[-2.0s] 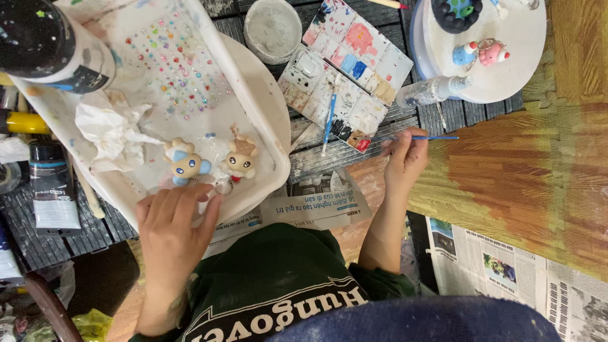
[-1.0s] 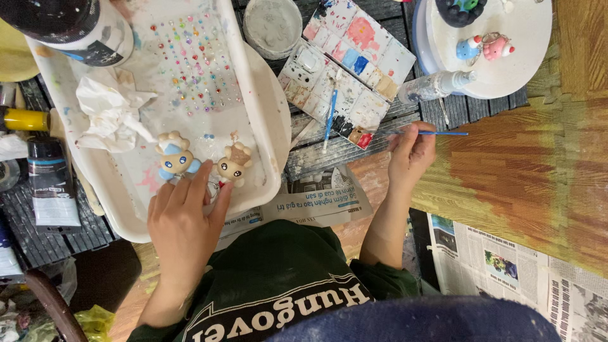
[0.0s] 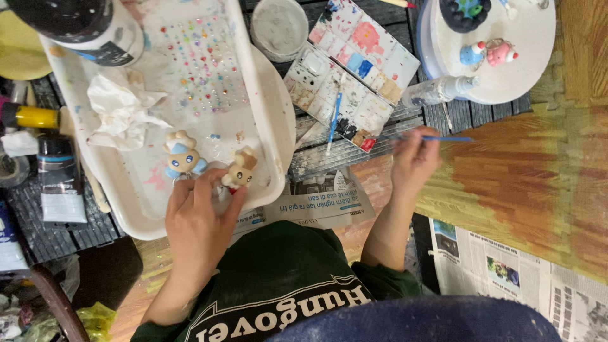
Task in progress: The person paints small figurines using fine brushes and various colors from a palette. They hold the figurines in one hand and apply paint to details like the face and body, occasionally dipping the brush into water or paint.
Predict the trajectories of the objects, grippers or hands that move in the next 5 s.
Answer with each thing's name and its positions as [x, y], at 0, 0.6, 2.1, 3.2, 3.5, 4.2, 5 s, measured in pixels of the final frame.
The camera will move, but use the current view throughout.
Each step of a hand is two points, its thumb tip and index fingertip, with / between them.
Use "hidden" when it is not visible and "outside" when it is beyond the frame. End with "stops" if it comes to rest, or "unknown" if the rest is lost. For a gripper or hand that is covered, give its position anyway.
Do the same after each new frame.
cream figurine with brown hair and red bow: [241, 171] [208, 180] [227, 171] [233, 176] stops
long blue fine paintbrush: [433, 139] [283, 152] [282, 201] [282, 192] [290, 191] [285, 191] [284, 202]
left hand: [240, 190]/[222, 171] [198, 195]/[185, 169] [231, 189]/[211, 185] [242, 191]/[215, 189] stops
right hand: [416, 129]/[411, 132] [286, 150]/[284, 148] [251, 194]/[270, 182] [250, 183]/[268, 175] [259, 179]/[274, 174] [253, 182]/[269, 175] [253, 193]/[271, 182]

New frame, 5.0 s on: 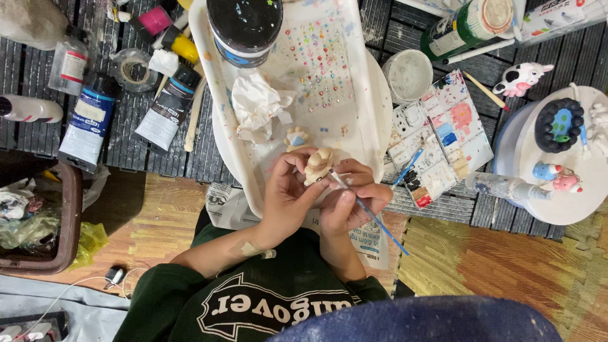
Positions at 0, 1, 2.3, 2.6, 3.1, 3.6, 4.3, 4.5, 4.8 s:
cream figurine with brown hair and red bow: [317, 166] [317, 165] [302, 156] [306, 161] [301, 162] stops
long blue fine paintbrush: [369, 212] [368, 211] [373, 212] [377, 207] [378, 154] [384, 150] [384, 149] [386, 147] [390, 148]
left hand: [325, 183]/[306, 171] [324, 182]/[306, 169] [294, 166]/[294, 152] [288, 174]/[294, 162] [286, 169]/[289, 165] [283, 169]/[285, 167] [285, 171]/[288, 166] stops
right hand: [348, 191]/[360, 190] [343, 185]/[356, 184] [345, 186]/[356, 182] [356, 183]/[366, 180] [368, 153]/[362, 155] [349, 160]/[347, 153] [346, 161]/[346, 153] [347, 157]/[347, 150] [354, 156]/[354, 150]

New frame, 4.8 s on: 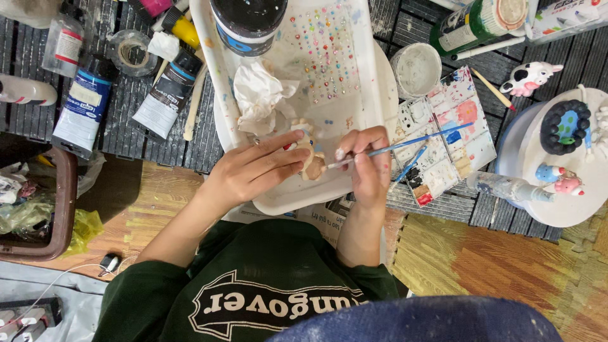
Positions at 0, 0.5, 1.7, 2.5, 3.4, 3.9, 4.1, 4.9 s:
cream figurine with brown hair and red bow: [308, 161] [309, 160] [308, 160] [308, 159] [309, 159] [305, 152] [303, 151] [300, 151]
long blue fine paintbrush: [397, 145] [397, 144] [394, 150] [397, 152] [403, 149] [395, 162] [393, 166] [369, 193]
right hand: [360, 152]/[359, 146] [357, 149]/[357, 143] [352, 153]/[352, 148] [351, 154]/[353, 147] [361, 146]/[361, 141] [353, 156]/[363, 144] [357, 157]/[364, 150] [334, 162]/[343, 163]

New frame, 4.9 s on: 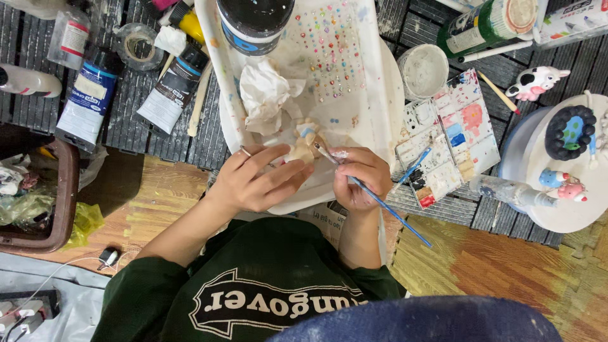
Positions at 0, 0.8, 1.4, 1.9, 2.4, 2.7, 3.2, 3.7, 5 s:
long blue fine paintbrush: [372, 195] [368, 197] [376, 195] [375, 196] [384, 200] [382, 199] [380, 194] [387, 195] [398, 165]
right hand: [337, 163]/[346, 164] [332, 162]/[340, 163] [341, 164]/[349, 162] [340, 164]/[347, 163] [345, 169]/[351, 167] [347, 168]/[350, 167] [345, 164]/[351, 163] [349, 166]/[355, 166] [356, 156]/[367, 151]

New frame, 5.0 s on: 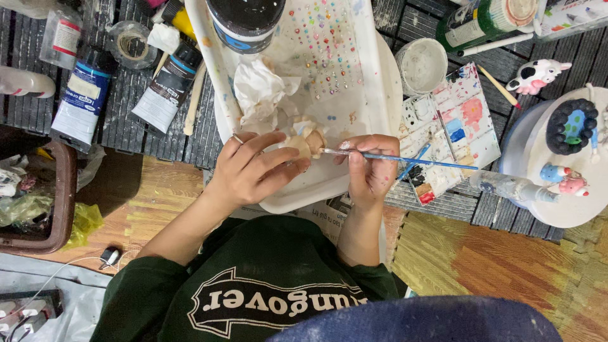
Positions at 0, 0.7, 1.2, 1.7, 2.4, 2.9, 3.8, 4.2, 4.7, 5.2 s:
long blue fine paintbrush: [398, 159] [399, 160] [410, 163] [401, 165] [400, 163] [401, 161] [398, 154] [391, 150] [393, 147] [397, 149]
left hand: [299, 162]/[303, 163] [299, 160]/[303, 161] [299, 160]/[301, 159] [295, 155]/[302, 154] [294, 158]/[303, 153] [296, 157]/[298, 156] [287, 162]/[291, 158] stops
right hand: [355, 151]/[366, 145] [354, 153]/[365, 147] [374, 153]/[382, 149] [360, 155]/[370, 149] [354, 152]/[364, 146] [355, 149]/[366, 145] [364, 158]/[365, 149] [357, 159]/[361, 145] [355, 155]/[360, 143] [360, 157]/[365, 147]

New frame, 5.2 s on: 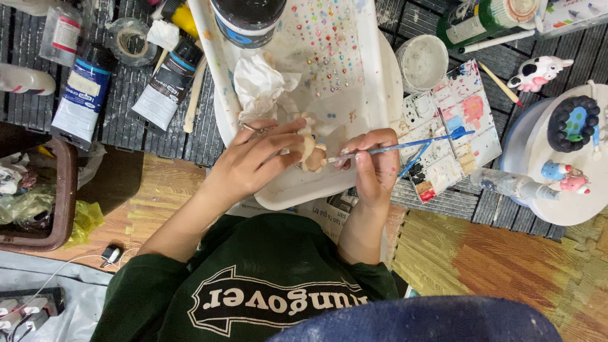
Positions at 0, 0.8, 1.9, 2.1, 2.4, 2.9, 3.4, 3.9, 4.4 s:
long blue fine paintbrush: [399, 146] [397, 142] [399, 140] [414, 144] [416, 147] [399, 152] [400, 152] [398, 149] [417, 155]
right hand: [361, 154]/[366, 145] [353, 152]/[356, 148] [357, 149]/[360, 145] [380, 142]/[379, 141] [382, 144]/[383, 142] [353, 155]/[359, 150] [355, 155]/[361, 151] [349, 153]/[357, 150] [384, 140]/[389, 139]

